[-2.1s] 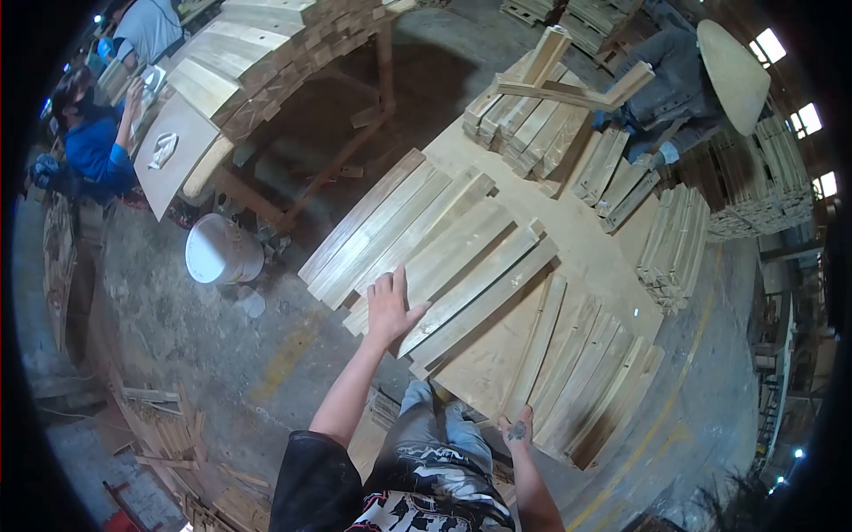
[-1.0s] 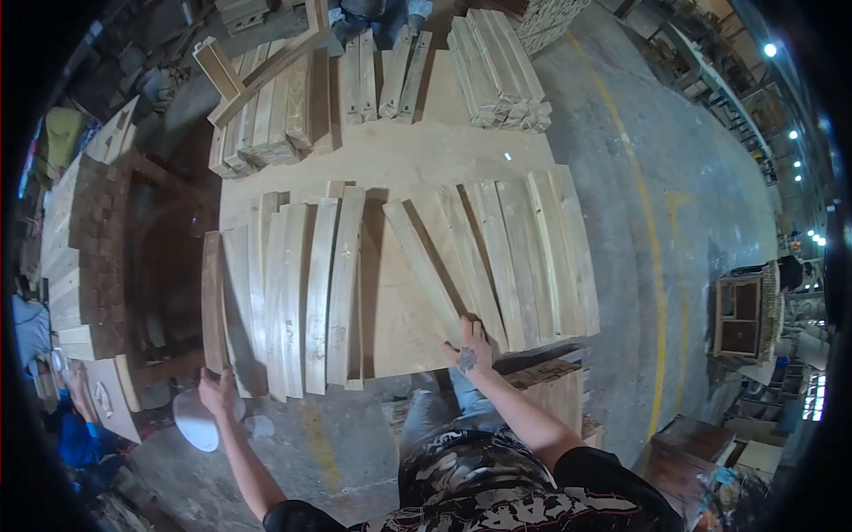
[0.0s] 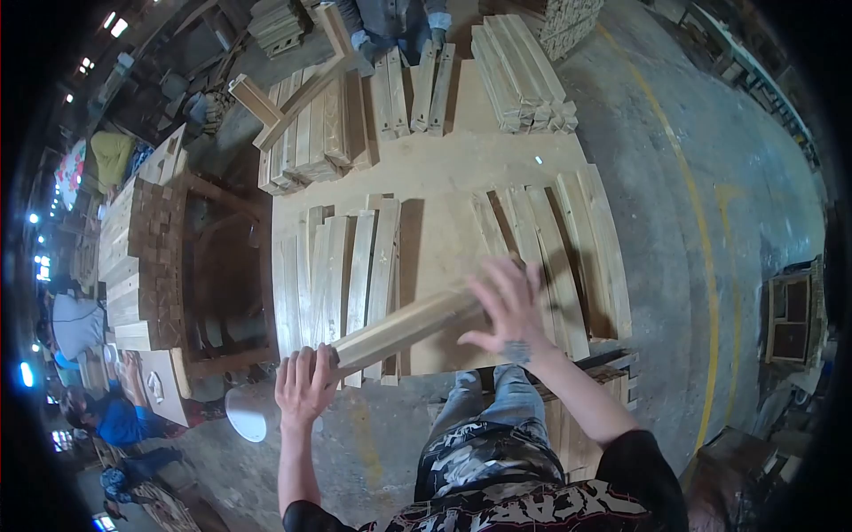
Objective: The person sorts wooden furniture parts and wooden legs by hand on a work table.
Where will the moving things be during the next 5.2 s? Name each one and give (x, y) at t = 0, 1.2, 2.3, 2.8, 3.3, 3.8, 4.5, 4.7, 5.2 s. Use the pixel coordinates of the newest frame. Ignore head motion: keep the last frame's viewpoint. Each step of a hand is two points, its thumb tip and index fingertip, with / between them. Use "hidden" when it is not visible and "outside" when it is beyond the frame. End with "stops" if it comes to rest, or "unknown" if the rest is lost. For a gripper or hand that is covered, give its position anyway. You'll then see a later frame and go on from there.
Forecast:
pale wooden leg: (406, 326) (463, 291) (466, 304) (458, 306) (461, 298) (449, 329) (161, 406) (143, 382) (115, 351)
pale wooden leg: (498, 253) (493, 281) (486, 304) (489, 305) (481, 294) (463, 322) (164, 396) (144, 372) (115, 340)
left hand: (326, 363)/(321, 343) (461, 371)/(467, 377) (455, 373)/(463, 376) (444, 378)/(460, 382) (473, 381)/(467, 375) (464, 373)/(454, 353) (169, 405)/(166, 400) (142, 375)/(147, 384) (135, 329)/(123, 344)
right hand: (472, 328)/(476, 275) (495, 352)/(515, 321) (501, 368)/(487, 375) (502, 371)/(494, 377) (460, 334)/(495, 310) (463, 332)/(462, 309) (519, 330)/(519, 311) (472, 340)/(481, 326) (417, 343)/(428, 326)

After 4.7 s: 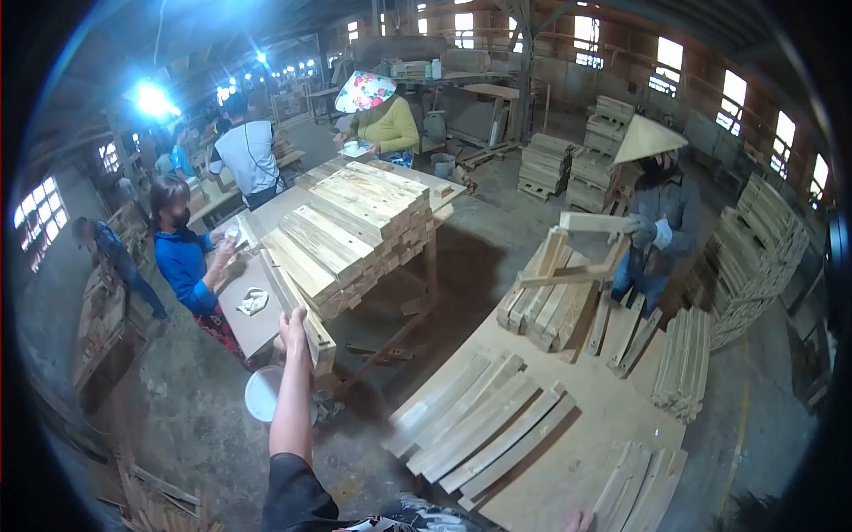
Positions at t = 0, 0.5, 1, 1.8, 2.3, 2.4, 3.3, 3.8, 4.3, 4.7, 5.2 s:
pale wooden leg: (290, 309) (287, 254) (299, 263) hidden hidden hidden hidden hidden hidden hidden hidden
pale wooden leg: (302, 306) (297, 250) (307, 257) hidden hidden hidden hidden hidden hidden hidden hidden
pale wooden leg: (503, 439) (503, 439) (503, 439) (503, 439) (517, 435) (517, 435) (545, 476) (538, 488) stops
pale wooden leg: hidden hidden hidden (629, 496) (634, 495) (635, 495) (578, 483) (560, 494) (566, 490) (556, 494) (557, 494)
left hand: (303, 309)/(285, 311) (328, 274)/(297, 261) (326, 286)/(300, 272) (499, 462)/(496, 445) (499, 486)/(494, 471) (500, 489)/(495, 475) (532, 530)/(520, 520) (511, 523)/outside outside (506, 528)/outside (514, 528)/outside
right hand: (582, 512)/(587, 508) (537, 496)/(547, 490) (528, 513)/(542, 509) outside outside/(628, 530) outside/(628, 530) (548, 529)/(566, 523) outside outside outside outside

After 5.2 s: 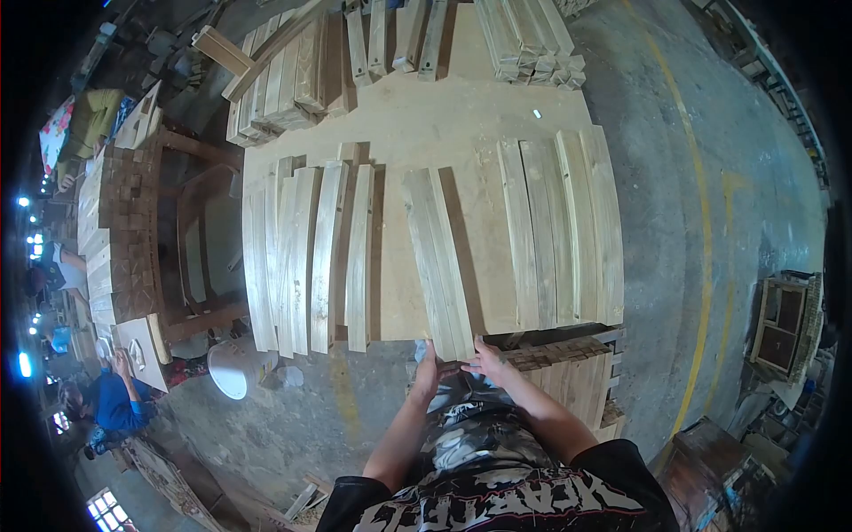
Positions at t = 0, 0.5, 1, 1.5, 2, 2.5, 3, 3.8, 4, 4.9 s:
pale wooden leg: (427, 266) (428, 261) (429, 254) (416, 288) (195, 349) (91, 301) (85, 286) hidden hidden hidden
pale wooden leg: (449, 265) (452, 260) (450, 250) (430, 284) (204, 340) (93, 290) (83, 274) hidden hidden hidden
pale wooden leg: hidden hidden hidden hidden hidden hidden hidden (314, 258) (314, 258) (340, 246)
left hand: (425, 340)/(448, 341) (446, 358)/(443, 348) (446, 357)/(442, 346) (434, 334)/(425, 309) (245, 411)/(236, 363) (94, 302)/(95, 310) (112, 245)/(98, 255) (171, 249)/(161, 243) (264, 292)/(255, 281) (340, 323)/(316, 302)
right hand: (477, 334)/(464, 342) (468, 343)/(475, 342) (429, 319)/(462, 280) (440, 324)/(446, 277) (316, 382)/(307, 301) (464, 317)/(482, 303) (446, 369)/(459, 356) (450, 404)/(475, 398) (473, 391)/(493, 383) (603, 306)/(628, 296)

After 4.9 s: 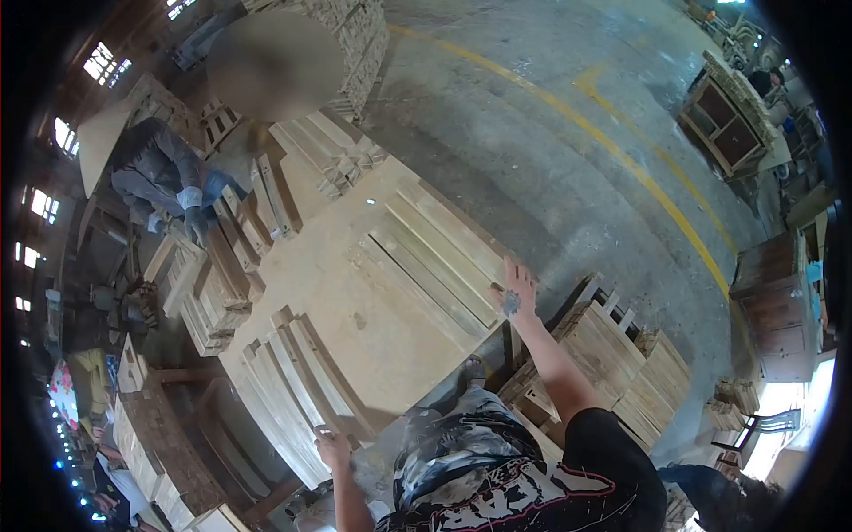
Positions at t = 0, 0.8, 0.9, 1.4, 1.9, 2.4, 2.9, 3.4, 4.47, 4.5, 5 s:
pale wooden leg: (450, 239) (450, 239) (450, 239) (444, 243) (459, 234) (409, 267) (382, 316) (386, 316) (382, 319) stops
pale wooden leg: (306, 382) (303, 392) (302, 392) (297, 394) (282, 390) (282, 390) (282, 390) (284, 387) (295, 375) stops
left hand: (341, 432)/(318, 428) (359, 448)/(338, 448) (359, 448)/(336, 447) (344, 452)/(326, 453) (316, 417)/(279, 418) (295, 418)/(261, 423) (322, 427)/(317, 430) (349, 429)/(344, 429) (351, 406)/(334, 412) (351, 407)/(335, 413) (345, 413)/(334, 414)
right hand: (498, 288)/(508, 264) (481, 311)/(490, 288) (485, 308)/(492, 283) (481, 307)/(488, 282) (483, 299)/(492, 281) (432, 340)/(442, 328) (407, 378)/(415, 360) (417, 382)/(428, 358) stops

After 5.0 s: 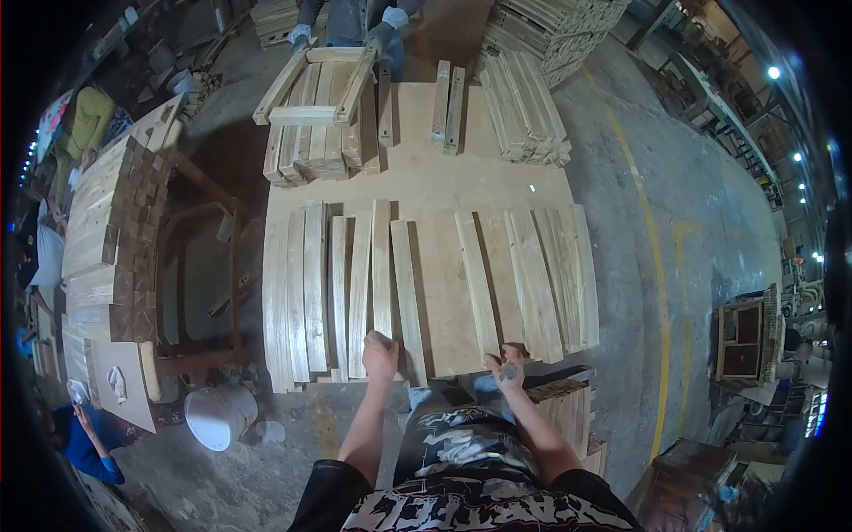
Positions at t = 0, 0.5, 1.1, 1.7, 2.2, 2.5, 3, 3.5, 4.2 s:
pale wooden leg: (477, 285) (477, 280) (477, 280) (477, 280) (479, 297) (474, 305) (474, 306) (478, 308) (484, 293)
pale wooden leg: (382, 273) (408, 318) (380, 315) (449, 299) (471, 295) (466, 305) (463, 307) (460, 309) (468, 296)
left hand: (394, 343)/(378, 336) (412, 367)/(434, 361) (368, 345)/(362, 303) (448, 368)/(427, 375) (481, 376)/(461, 366) (458, 370)/(469, 374) (472, 378)/(465, 378) (453, 378)/(467, 379) (472, 386)/(464, 384)
right hand: (486, 356)/(505, 345) (425, 314)/(398, 328) (449, 351)/(448, 310) (491, 334)/(506, 304) (491, 376)/(502, 357) (500, 363)/(481, 373) (492, 372)/(487, 375) (508, 369)/(488, 381) (461, 349)/(499, 319)

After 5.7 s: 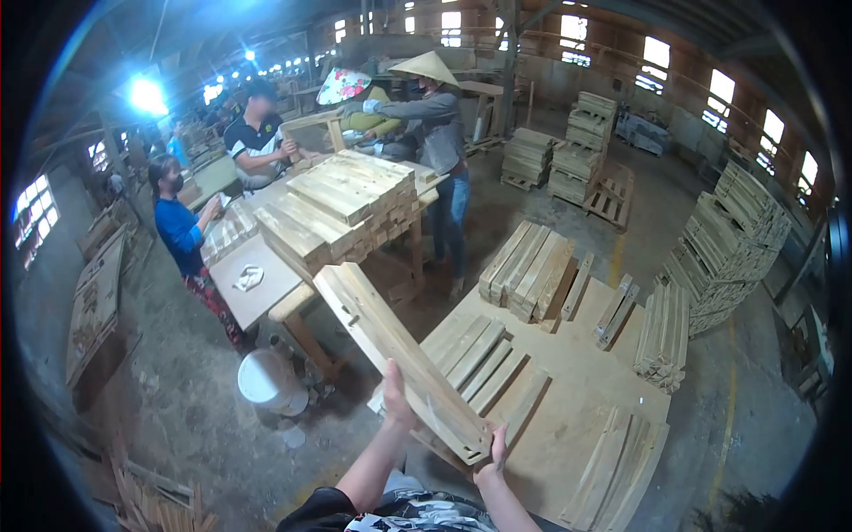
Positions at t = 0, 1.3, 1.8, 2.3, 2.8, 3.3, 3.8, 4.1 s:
pale wooden leg: (415, 360) (316, 199) (317, 201) hidden hidden hidden hidden hidden
pale wooden leg: (395, 366) (305, 204) (308, 205) hidden hidden hidden hidden hidden
pale wooden leg: (599, 468) (599, 468) (599, 468) (599, 468) (600, 462) (580, 454) (558, 452) (535, 468)
left hand: (388, 362)/(411, 352) (356, 232)/(336, 209) (343, 227)/(332, 208) (399, 283)/(396, 269) (533, 457)/(534, 445) (558, 506)/(542, 495) (544, 498)/(532, 498) (509, 512)/(492, 509)
right hand: (507, 425)/(486, 420) (484, 440)/(474, 447) (461, 485)/(443, 485) (498, 510)/(489, 511) (578, 513)/(600, 509) (555, 520)/(566, 508) (587, 502)/(596, 491) (571, 481)/(581, 457)

